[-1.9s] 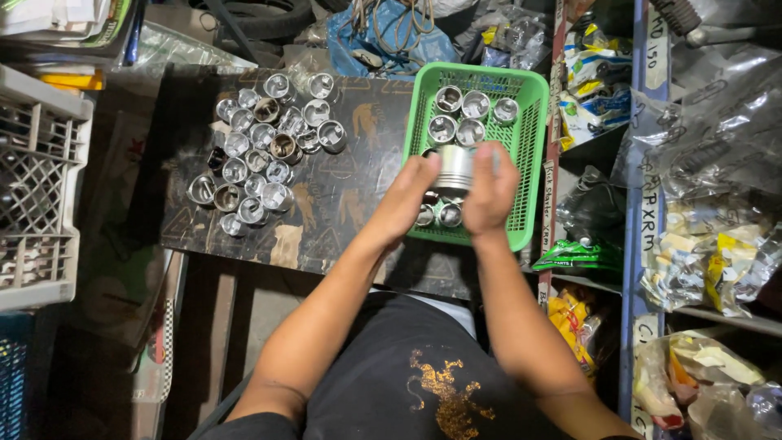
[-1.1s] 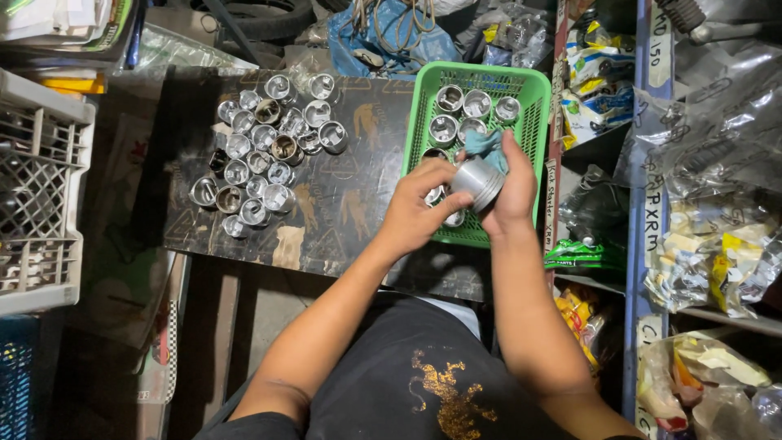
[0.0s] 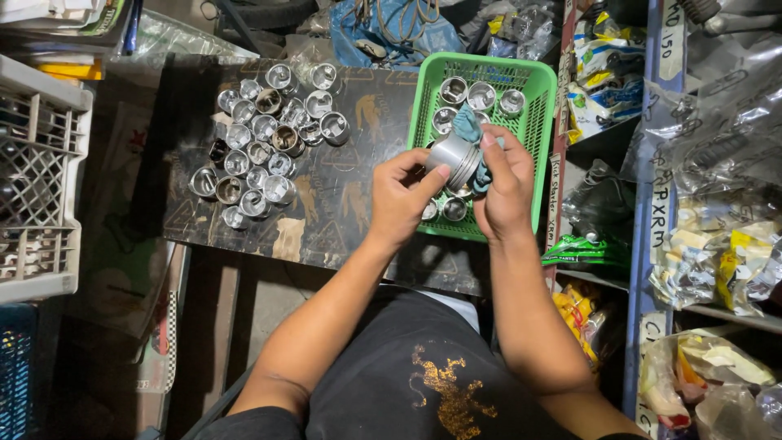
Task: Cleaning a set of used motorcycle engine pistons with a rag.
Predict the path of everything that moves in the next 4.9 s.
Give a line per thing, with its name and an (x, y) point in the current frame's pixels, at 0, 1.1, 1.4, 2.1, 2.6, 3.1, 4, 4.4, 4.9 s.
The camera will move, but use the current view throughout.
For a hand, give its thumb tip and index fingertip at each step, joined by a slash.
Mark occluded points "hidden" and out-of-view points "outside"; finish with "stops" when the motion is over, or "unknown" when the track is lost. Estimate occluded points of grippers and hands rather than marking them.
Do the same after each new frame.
blue-green rag: (469, 130) (458, 132) (458, 131) (476, 139) (476, 137) (446, 160) (488, 160) (480, 165) (504, 162)
silver aluminium piston: (453, 161) (445, 163) (446, 164) (452, 157) (453, 157) (446, 145) (433, 147) (460, 168) (459, 170)
left hand: (445, 173)/(441, 176) (438, 172)/(434, 182) (437, 172)/(436, 177) (447, 160)/(448, 161) (446, 165)/(449, 164) (441, 168)/(447, 167) (419, 151)/(432, 153) (454, 173)/(462, 178) (443, 171)/(452, 173)
right hand: (492, 137)/(481, 131) (481, 140)/(468, 132) (481, 139)/(468, 132) (496, 140)/(482, 137) (494, 140)/(480, 134) (440, 166)/(448, 167) (518, 140)/(503, 126) (469, 148)/(462, 151) (530, 131)/(516, 136)

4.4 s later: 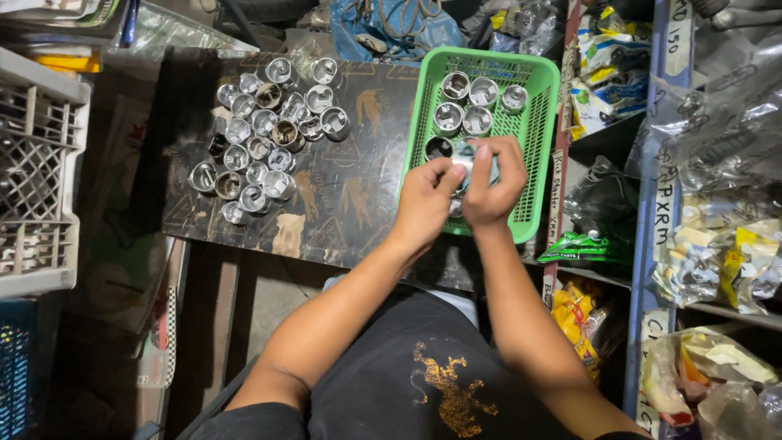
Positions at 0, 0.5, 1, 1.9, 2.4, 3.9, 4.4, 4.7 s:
blue-green rag: (486, 164) (511, 162) (457, 176) (474, 155) (455, 182) (497, 141) (491, 172) (491, 183)
silver aluminium piston: (466, 167) (465, 169) (441, 181) (443, 175) (441, 161) (465, 141) (463, 148) (468, 154)
left hand: (460, 172)/(468, 177) (448, 169)/(458, 172) (433, 165)/(443, 169) (416, 160)/(431, 158) (423, 144)/(431, 146) (458, 136)/(457, 127) (450, 131)/(459, 131) (461, 140)/(464, 126)
right hand: (475, 147)/(468, 150) (537, 130)/(523, 135) (444, 164)/(440, 157) (443, 161)/(439, 136) (442, 148)/(436, 135) (470, 148)/(480, 121) (487, 141)/(483, 134) (476, 166)/(479, 163)

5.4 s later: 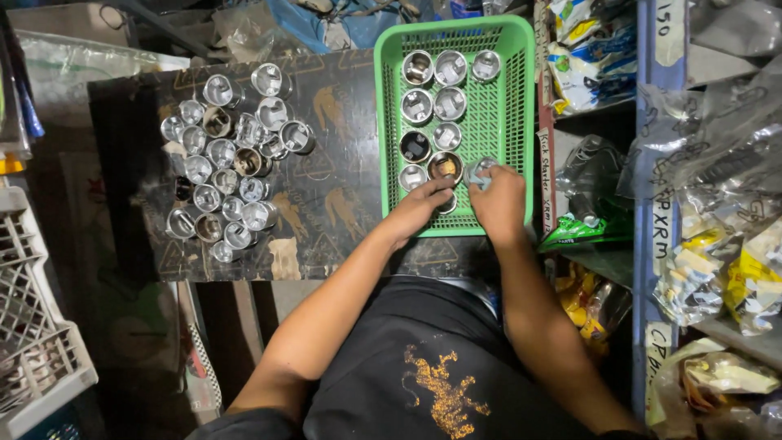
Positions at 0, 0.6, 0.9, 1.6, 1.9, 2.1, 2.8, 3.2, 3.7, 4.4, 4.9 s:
blue-green rag: (477, 178) (465, 181) (461, 185) (258, 269) (291, 277) (276, 287) (359, 259) (344, 251) (384, 237) (374, 258) (360, 259)
silver aluminium piston: (486, 171) (473, 134) stops
silver aluminium piston: (258, 216) (258, 216) (258, 216) (258, 216) (272, 234) (267, 242) (325, 253) (354, 220) (376, 225) (371, 241) (354, 237)
left hand: (449, 192)/(453, 181) (414, 198)/(428, 196) (373, 218)/(387, 211) (262, 275)/(267, 261) (247, 283)/(251, 270) (254, 266)/(229, 248) (300, 325)/(290, 248) (354, 272)/(350, 209) (382, 269)/(374, 209) (377, 299)/(360, 239) (358, 296)/(338, 245)
right hand: (476, 186)/(480, 178) (470, 185)/(457, 177) (468, 178)/(452, 164) (262, 274)/(234, 250) (269, 262)/(263, 253) (256, 267)/(250, 264) (371, 286)/(378, 246) (351, 277)/(343, 271) (366, 283)/(355, 269) (371, 305)/(356, 292) (358, 295)/(338, 261)

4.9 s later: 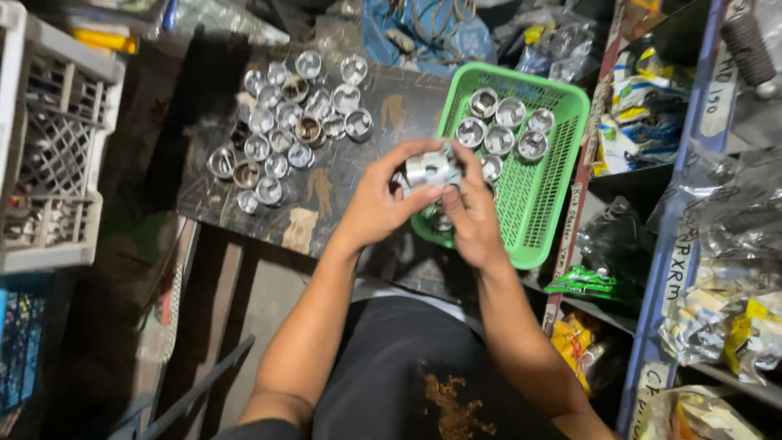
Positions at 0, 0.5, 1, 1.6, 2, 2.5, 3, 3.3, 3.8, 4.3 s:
blue-green rag: (451, 165) (448, 172) (470, 150) (480, 155) (467, 166) (458, 165) (477, 167) (480, 186) (467, 184) (469, 182)
silver aluminium piston: (426, 171) (413, 177) (417, 153) (425, 156) (418, 161) (421, 177) (422, 175) (429, 180) stops
left hand: (442, 192)/(439, 147) (422, 210)/(404, 148) (430, 184)/(415, 133) (438, 187)/(417, 123) (437, 192)/(417, 126) (448, 213)/(421, 129) (450, 208)/(427, 138) (452, 213)/(436, 145) (456, 222)/(444, 146) (450, 222)/(436, 145)
right hand: (443, 190)/(424, 168) (443, 192)/(424, 180) (468, 172)/(478, 143) (479, 158)/(494, 137) (480, 163)/(483, 147) (460, 167)/(451, 158) (474, 159)/(476, 156) (493, 164)/(485, 170) (472, 160)/(459, 169) (459, 172)/(455, 180)

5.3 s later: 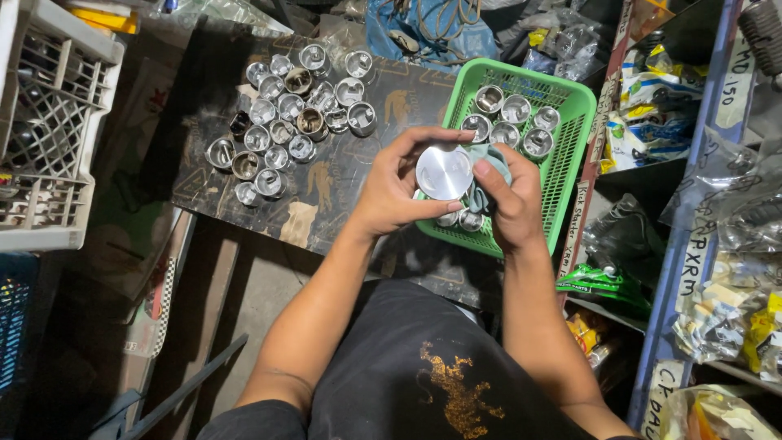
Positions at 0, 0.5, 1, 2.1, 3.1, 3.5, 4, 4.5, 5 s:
blue-green rag: (487, 170) (486, 171) (485, 168) (479, 156) (494, 156) stops
left hand: (464, 212)/(455, 134) (461, 215)/(451, 138) (466, 212)/(455, 135) (468, 214)/(465, 129) (483, 212)/(463, 116) (481, 207)/(436, 96) (482, 210)/(442, 97) (484, 212)/(449, 100) (482, 214)/(460, 109)
right hand: (476, 161)/(475, 172) (476, 158)/(477, 172) (478, 159)/(474, 168) (466, 157)/(465, 144) (490, 144)/(479, 141) stops

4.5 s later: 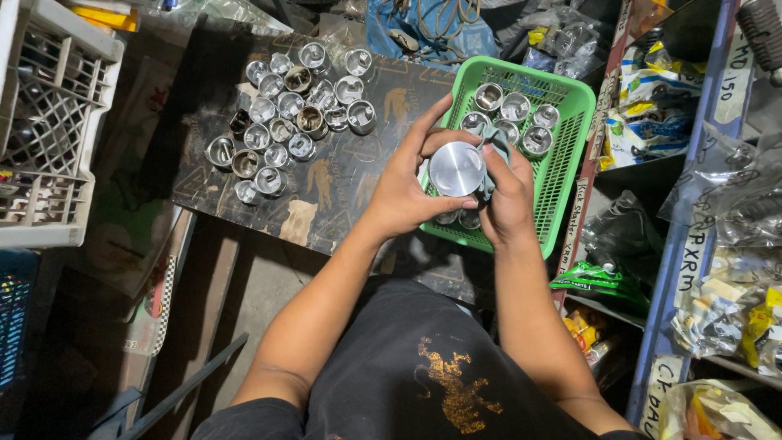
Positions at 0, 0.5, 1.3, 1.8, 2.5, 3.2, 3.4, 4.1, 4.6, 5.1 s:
left hand: (483, 210)/(448, 97) (481, 212)/(459, 106) (479, 206)/(458, 106) (479, 204)/(454, 103) (473, 193)/(436, 98) (474, 206)/(461, 113) (473, 206)/(462, 115) (476, 201)/(456, 113) (479, 201)/(464, 113) (475, 196)/(448, 100)

